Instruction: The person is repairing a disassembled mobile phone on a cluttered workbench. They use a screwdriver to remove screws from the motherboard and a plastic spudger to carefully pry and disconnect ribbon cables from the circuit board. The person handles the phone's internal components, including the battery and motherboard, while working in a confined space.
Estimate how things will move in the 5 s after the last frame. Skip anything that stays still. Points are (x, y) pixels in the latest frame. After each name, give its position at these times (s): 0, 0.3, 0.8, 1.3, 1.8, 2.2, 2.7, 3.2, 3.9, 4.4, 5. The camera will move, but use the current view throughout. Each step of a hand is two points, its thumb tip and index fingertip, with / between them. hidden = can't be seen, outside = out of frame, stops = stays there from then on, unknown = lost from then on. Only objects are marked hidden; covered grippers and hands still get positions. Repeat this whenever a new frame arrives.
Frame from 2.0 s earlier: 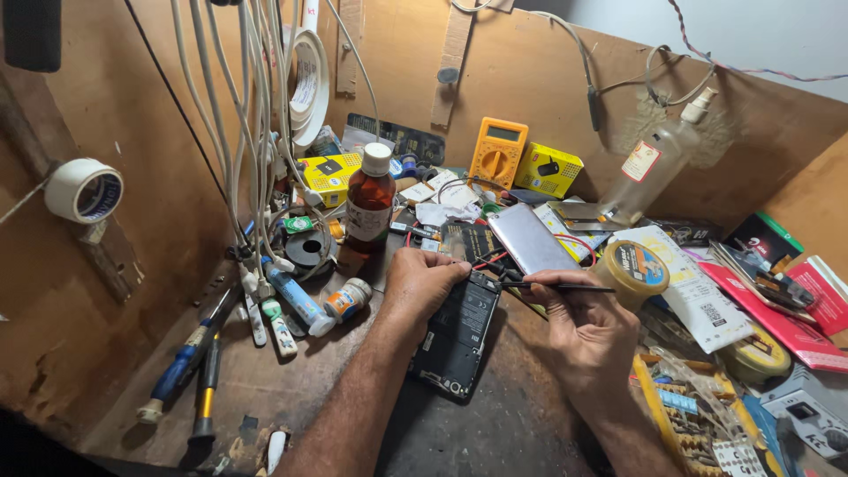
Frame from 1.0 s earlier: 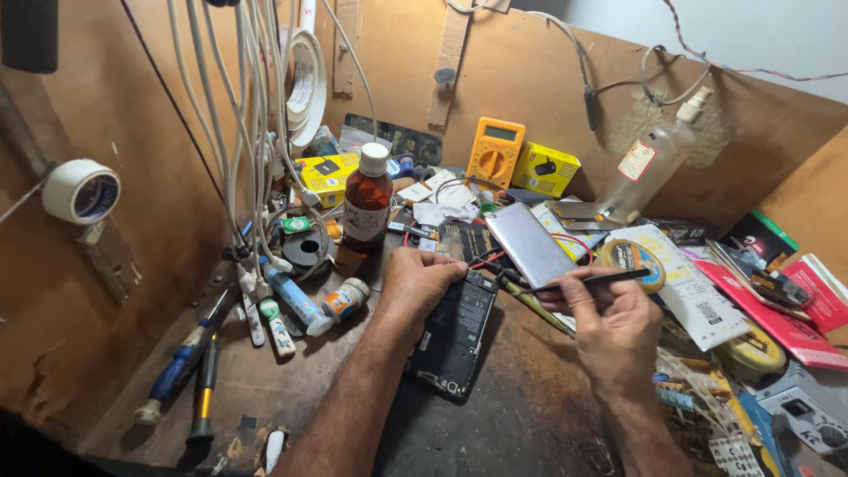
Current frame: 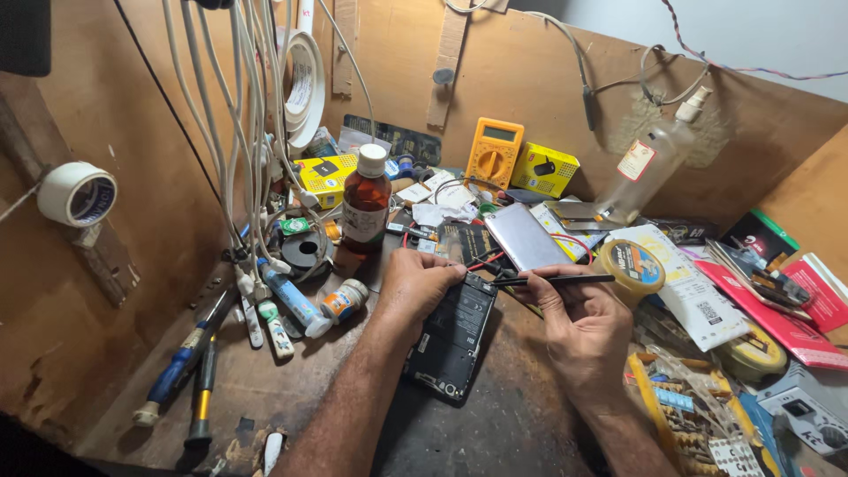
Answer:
right hand: (534, 280)/(534, 272) (534, 281)/(532, 272) (535, 281)/(536, 273) (536, 288)/(532, 274) (541, 281)/(538, 270) (543, 273)/(537, 267) (544, 272)/(539, 268) (556, 268)/(549, 269) (545, 283)/(546, 279) (557, 274)/(558, 267) (535, 285)/(536, 274)

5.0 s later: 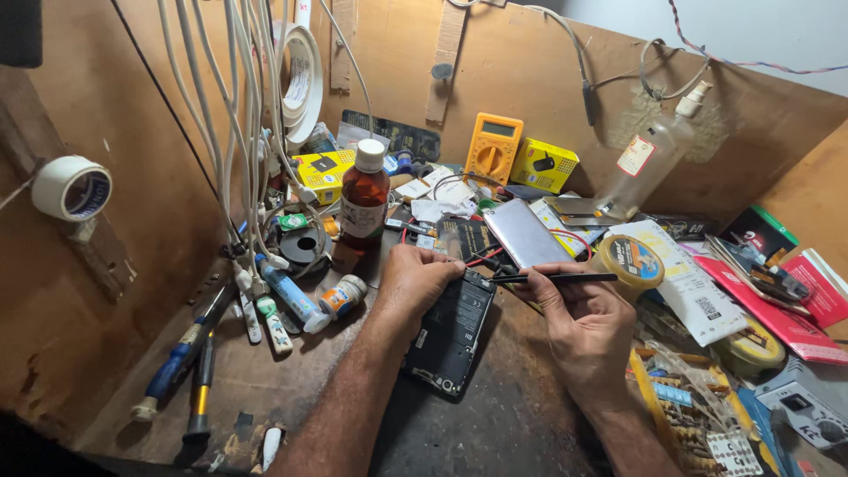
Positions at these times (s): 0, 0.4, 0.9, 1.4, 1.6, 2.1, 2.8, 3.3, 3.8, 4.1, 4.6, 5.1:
black tweezers: (555, 278) (552, 281) (555, 278) (560, 280) (562, 280) (572, 279) (544, 296) (501, 237) (471, 212) (475, 222) stops
olive-yellow screwdriver with black cap: (526, 297) (526, 297) (526, 297) (526, 297) (526, 297) (526, 297) (526, 297) (526, 297) (526, 297) (526, 297) (558, 255) (549, 263)
right hand: (534, 279)/(535, 268) (531, 283)/(532, 270) (535, 280)/(535, 268) (545, 278)/(546, 273) (542, 278)/(544, 274) (548, 278)/(551, 279) (525, 305)/(548, 309) (499, 257)/(521, 256) (475, 223)/(488, 214) (529, 253)/(538, 250) (530, 266)/(540, 269) (501, 281)/(519, 285)

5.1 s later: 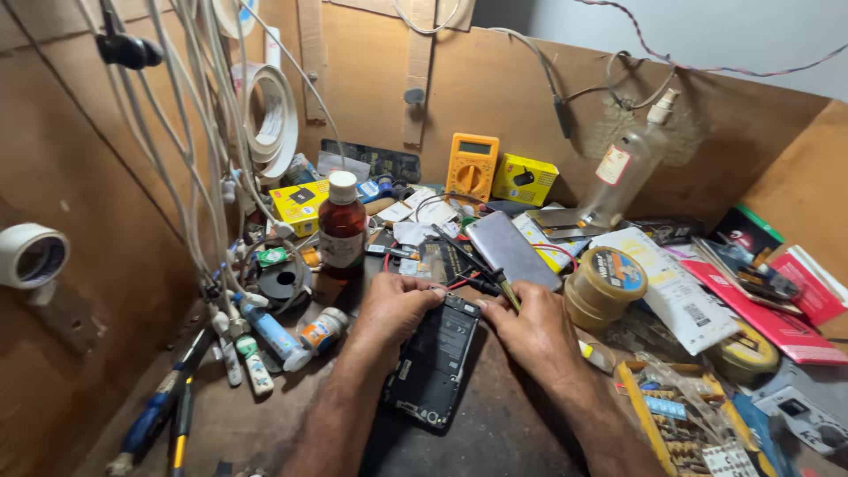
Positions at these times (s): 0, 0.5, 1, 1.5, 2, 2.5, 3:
olive-yellow screwdriver with black cap: (510, 293) (506, 288) (466, 287) (467, 288) (469, 285) (496, 255) (470, 259)
right hand: (485, 303)/(505, 306) (491, 289)/(501, 299) (458, 293)/(459, 294) (457, 295)/(457, 294) (461, 289)/(458, 293) (511, 246)/(512, 231) (489, 254)/(519, 211)

